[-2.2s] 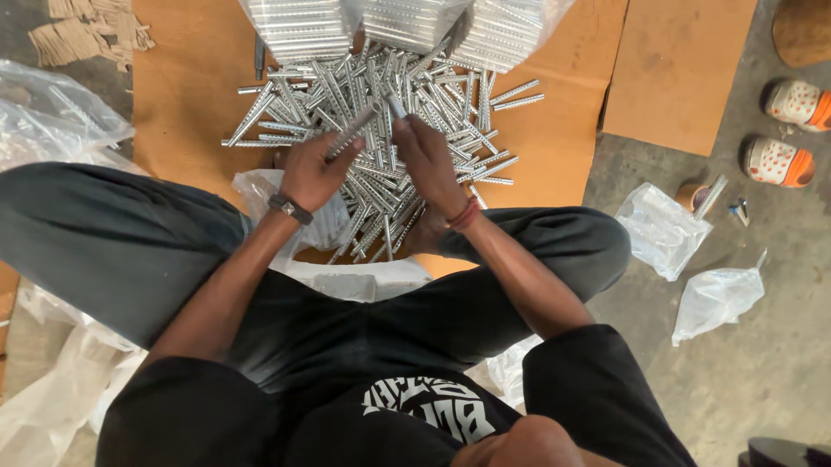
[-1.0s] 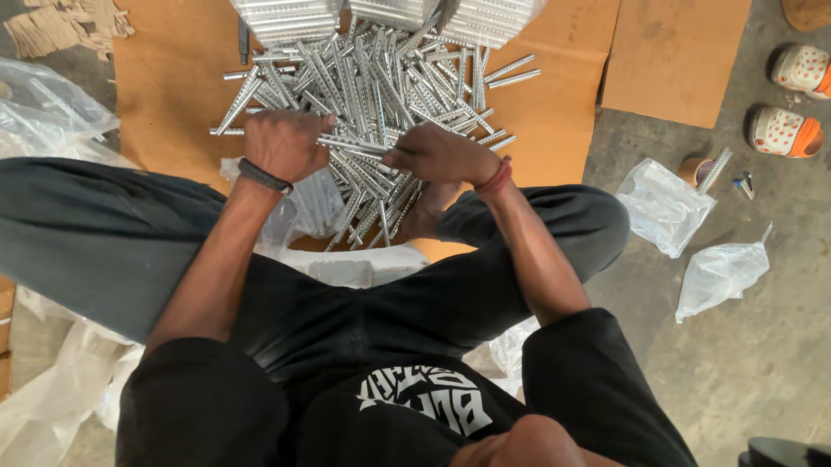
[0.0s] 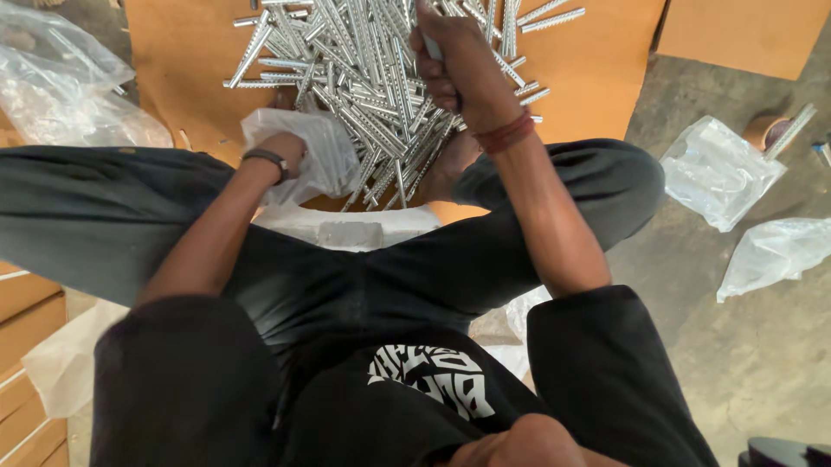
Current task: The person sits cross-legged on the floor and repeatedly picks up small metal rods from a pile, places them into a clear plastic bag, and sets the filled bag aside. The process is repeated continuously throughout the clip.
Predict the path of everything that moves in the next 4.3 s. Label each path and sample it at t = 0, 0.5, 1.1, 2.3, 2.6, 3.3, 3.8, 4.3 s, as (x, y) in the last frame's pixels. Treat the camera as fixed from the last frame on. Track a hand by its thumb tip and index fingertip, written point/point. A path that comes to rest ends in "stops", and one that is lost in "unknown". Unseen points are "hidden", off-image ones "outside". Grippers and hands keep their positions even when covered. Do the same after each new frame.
short metal hand tool: (430, 42) (406, 32) (407, 36) (367, 37) (371, 50) (345, 175) (325, 188) (318, 175)
clear plastic bag of rods: (309, 153) (291, 153) (307, 162) (289, 156) (289, 156) (289, 156) (305, 158) (304, 141)
left hand: (295, 165)/(294, 159) (337, 147)/(335, 141) (285, 160)/(274, 152) outside (351, 26)/(347, 10) (389, 85)/(375, 71) (267, 176)/(268, 159) (331, 179)/(333, 167)
right hand: (426, 12)/(423, 51) (400, 13)/(403, 54) (408, 27)/(411, 67) (366, 55)/(386, 81) (360, 60)/(374, 52) (345, 177)/(365, 199) (328, 198)/(343, 207) (322, 188)/(331, 193)

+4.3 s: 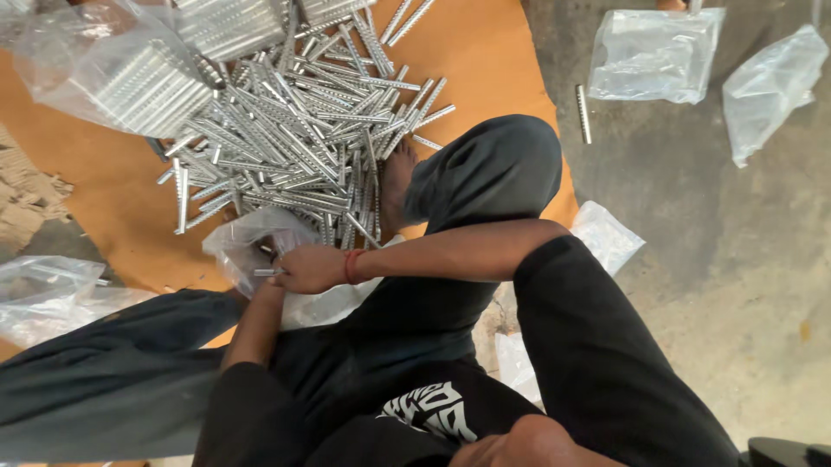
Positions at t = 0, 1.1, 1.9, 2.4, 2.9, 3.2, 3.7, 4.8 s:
short metal hand tool: (267, 272) (216, 207) (244, 218) (291, 240) (282, 274) (264, 267) (258, 256) (220, 206)
clear plastic bag of rods: (255, 244) (238, 276) (238, 276) (238, 276) (257, 253) (256, 249) (248, 251) (232, 266)
bunch of perforated metal rods: hidden (120, 181) (163, 173) hidden hidden hidden hidden hidden
left hand: (301, 259)/(298, 248) (159, 197)/(148, 175) (193, 184)/(189, 171) (283, 147)/(249, 139) (258, 289)/(259, 282) (293, 251)/(293, 246) (283, 252)/(282, 251) (146, 187)/(144, 169)
right hand: (274, 284)/(290, 280) (220, 220)/(257, 215) (233, 207)/(256, 228) (286, 244)/(311, 256) (279, 276)/(304, 278) (268, 277)/(290, 277) (261, 265)/(280, 264) (231, 220)/(262, 225)

